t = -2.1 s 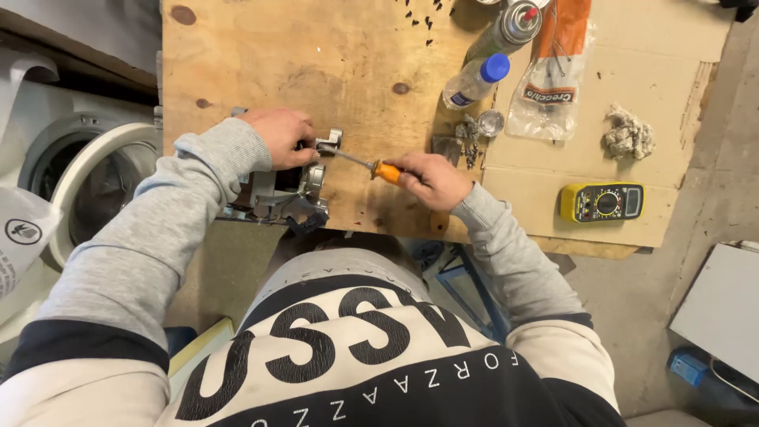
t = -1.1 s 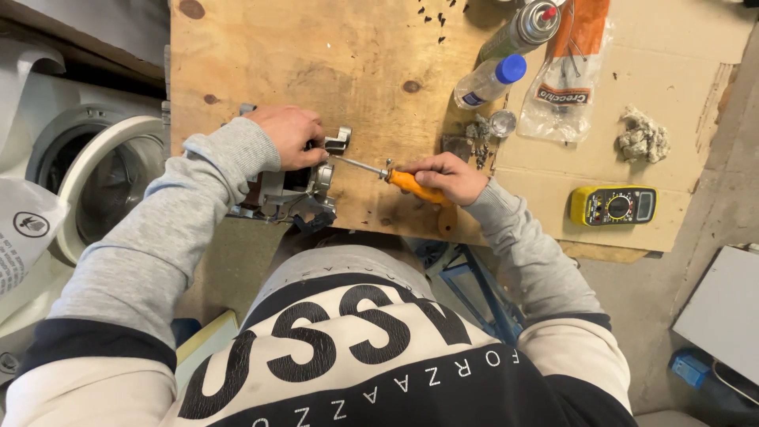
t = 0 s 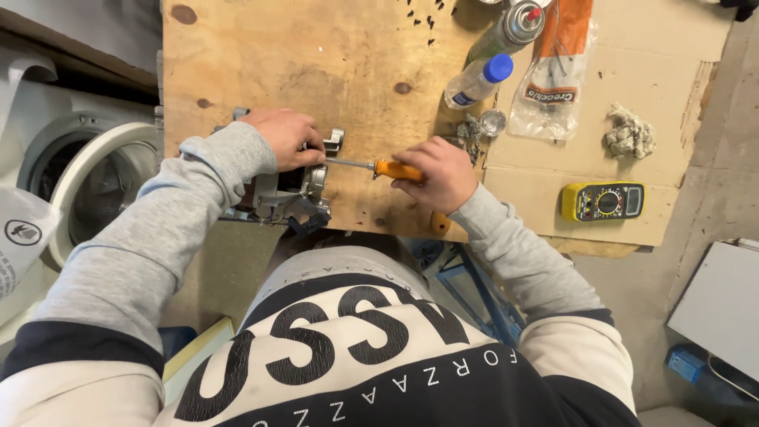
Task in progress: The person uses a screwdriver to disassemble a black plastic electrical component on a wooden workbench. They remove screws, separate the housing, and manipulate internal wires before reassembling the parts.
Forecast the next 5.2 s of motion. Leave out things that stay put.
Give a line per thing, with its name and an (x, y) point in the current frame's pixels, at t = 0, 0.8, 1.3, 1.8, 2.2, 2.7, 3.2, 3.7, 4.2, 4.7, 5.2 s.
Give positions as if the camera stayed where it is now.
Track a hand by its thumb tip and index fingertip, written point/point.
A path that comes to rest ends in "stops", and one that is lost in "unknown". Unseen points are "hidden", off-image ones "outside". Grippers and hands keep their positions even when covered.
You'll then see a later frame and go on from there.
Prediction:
orange-handled screwdriver: (383, 168) (385, 173) (388, 166) (393, 171) (390, 170) (382, 172) (380, 168) (380, 169) (385, 174) (410, 136) (410, 134)
right hand: (397, 185)/(396, 156) (437, 154)/(407, 167) (418, 186)/(426, 159) (425, 190)/(432, 168) (423, 190)/(421, 176) (410, 186)/(411, 175) (441, 151)/(411, 156) (414, 173)/(424, 148) (423, 176)/(417, 170) (409, 177)/(423, 145) (325, 148)/(322, 156)

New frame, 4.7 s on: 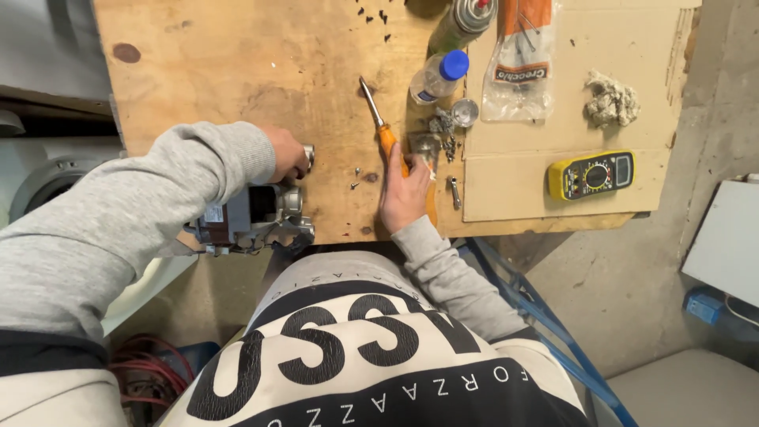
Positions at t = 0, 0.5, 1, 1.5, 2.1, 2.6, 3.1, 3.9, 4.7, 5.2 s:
small metal socket bit: hidden hidden hidden hidden hidden hidden hidden hidden (334, 175) (300, 175)
left hand: (285, 180)/(301, 174) (287, 180)/(298, 160) (287, 174)/(295, 154) (284, 176)/(287, 161) (282, 178)/(284, 161) (280, 174)/(283, 160) (279, 173)/(283, 159) (282, 174)/(292, 160) (311, 93)/(306, 81) (275, 161)/(274, 153)
right hand: (391, 178)/(399, 144) (301, 161)/(300, 169) (298, 164)/(299, 172) (297, 170)/(300, 166) (301, 165)/(300, 168) (297, 172)/(295, 161) (302, 167)/(305, 173) (313, 163)/(310, 156) (347, 180)/(350, 173) (306, 181)/(302, 176)

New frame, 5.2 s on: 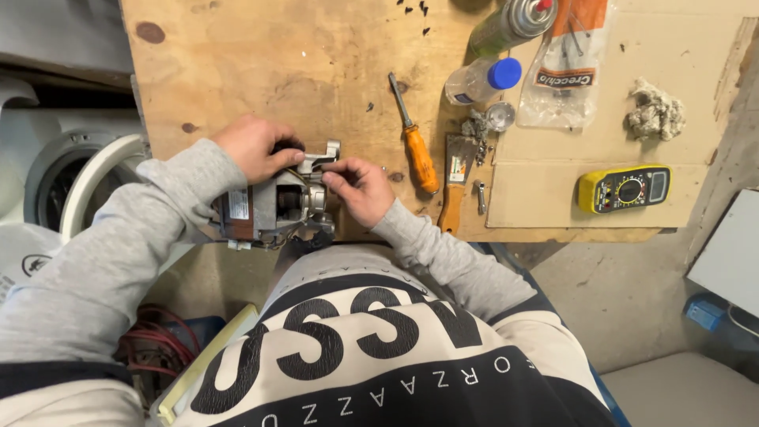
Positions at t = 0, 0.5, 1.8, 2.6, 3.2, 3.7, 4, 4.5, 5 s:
left hand: (300, 158)/(298, 149) (304, 152)/(298, 137) (322, 174)/(321, 162) (321, 168)/(318, 150) (306, 147)/(297, 135) (305, 145)/(300, 131) (304, 142)/(295, 130) stops
right hand: (328, 179)/(324, 173) (329, 171)/(327, 167) (334, 167)/(334, 171) (333, 174)/(333, 167) (328, 166)/(334, 167) (324, 170)/(324, 168) (320, 184)/(321, 175) (322, 177)/(325, 161) (320, 179)/(319, 158)

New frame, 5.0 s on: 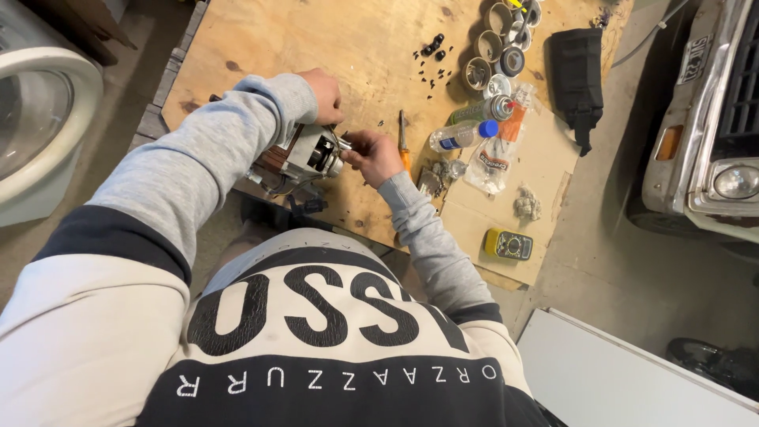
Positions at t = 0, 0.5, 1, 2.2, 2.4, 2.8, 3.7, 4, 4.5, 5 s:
black plastic carbon brush holder: hidden hidden (340, 127) (361, 146) (363, 154) (359, 151) (350, 162) stops
small metal socket bit: (343, 144) (344, 144) (349, 139) (383, 150) hidden hidden hidden hidden hidden hidden
left hand: (337, 118)/(330, 113) (342, 122)/(331, 115) (355, 119)/(347, 114) (375, 124)/(363, 123) (374, 129)/(360, 140) (368, 155)/(362, 136) (358, 186)/(363, 147) (355, 186)/(365, 149) (357, 184)/(364, 147) (352, 179)/(358, 152)
right hand: (345, 151)/(346, 137) (344, 153)/(345, 141) (353, 145)/(348, 140) (373, 149)/(373, 143) (376, 155)/(377, 146) (371, 153)/(364, 151) (366, 170)/(365, 170) (367, 170)/(367, 169) (368, 175)/(364, 170) (365, 193)/(360, 189)

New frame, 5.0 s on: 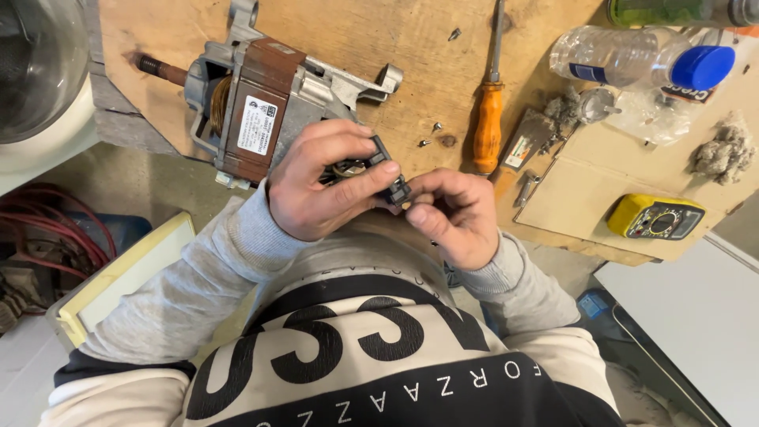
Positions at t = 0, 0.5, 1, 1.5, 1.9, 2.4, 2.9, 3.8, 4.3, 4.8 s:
left hand: (389, 198)/(394, 169) (384, 183)/(393, 175) (383, 180)/(394, 175) (383, 176)/(389, 172) (384, 175)/(388, 178) (386, 175)/(390, 179) (384, 172)/(390, 175) (393, 181)/(394, 158) (404, 197)/(391, 145) (393, 180)/(396, 160)
right hand: (415, 211)/(408, 198) (422, 191)/(415, 199) (414, 198)/(412, 200) (421, 204)/(421, 204) (412, 204)/(410, 197) (412, 205)/(416, 203) (417, 205)/(416, 203) (422, 203)/(419, 194) (425, 205)/(421, 193) (420, 208)/(419, 197)

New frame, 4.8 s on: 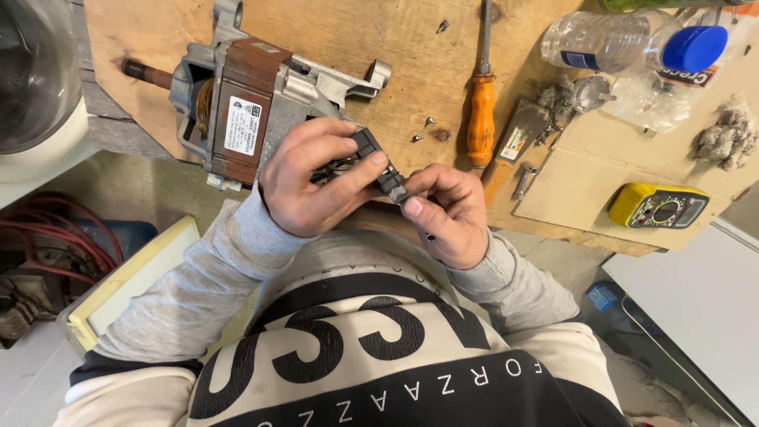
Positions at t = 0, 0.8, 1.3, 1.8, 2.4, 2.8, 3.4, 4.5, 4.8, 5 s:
black plastic carbon brush holder: (379, 165) (346, 213) (349, 216) (345, 225) (347, 233) (349, 236) (349, 232) (355, 228) (375, 207) (399, 175)
left hand: (381, 179)/(381, 158) (365, 237)/(337, 188) (341, 240)/(348, 230) (349, 251)/(341, 241) (359, 253)/(324, 246) (361, 254)/(327, 249) (360, 256)/(357, 240) (368, 253)/(342, 226) (400, 244)/(374, 200) (422, 217)/(398, 168)
right hand: (411, 206)/(410, 194) (377, 220)/(385, 206) (375, 222)/(381, 207) (369, 228)/(374, 218) (372, 237)/(379, 225) (375, 242)/(379, 228) (379, 247)/(376, 235) (396, 232)/(399, 214) (418, 201)/(406, 184) (422, 189)/(413, 170)

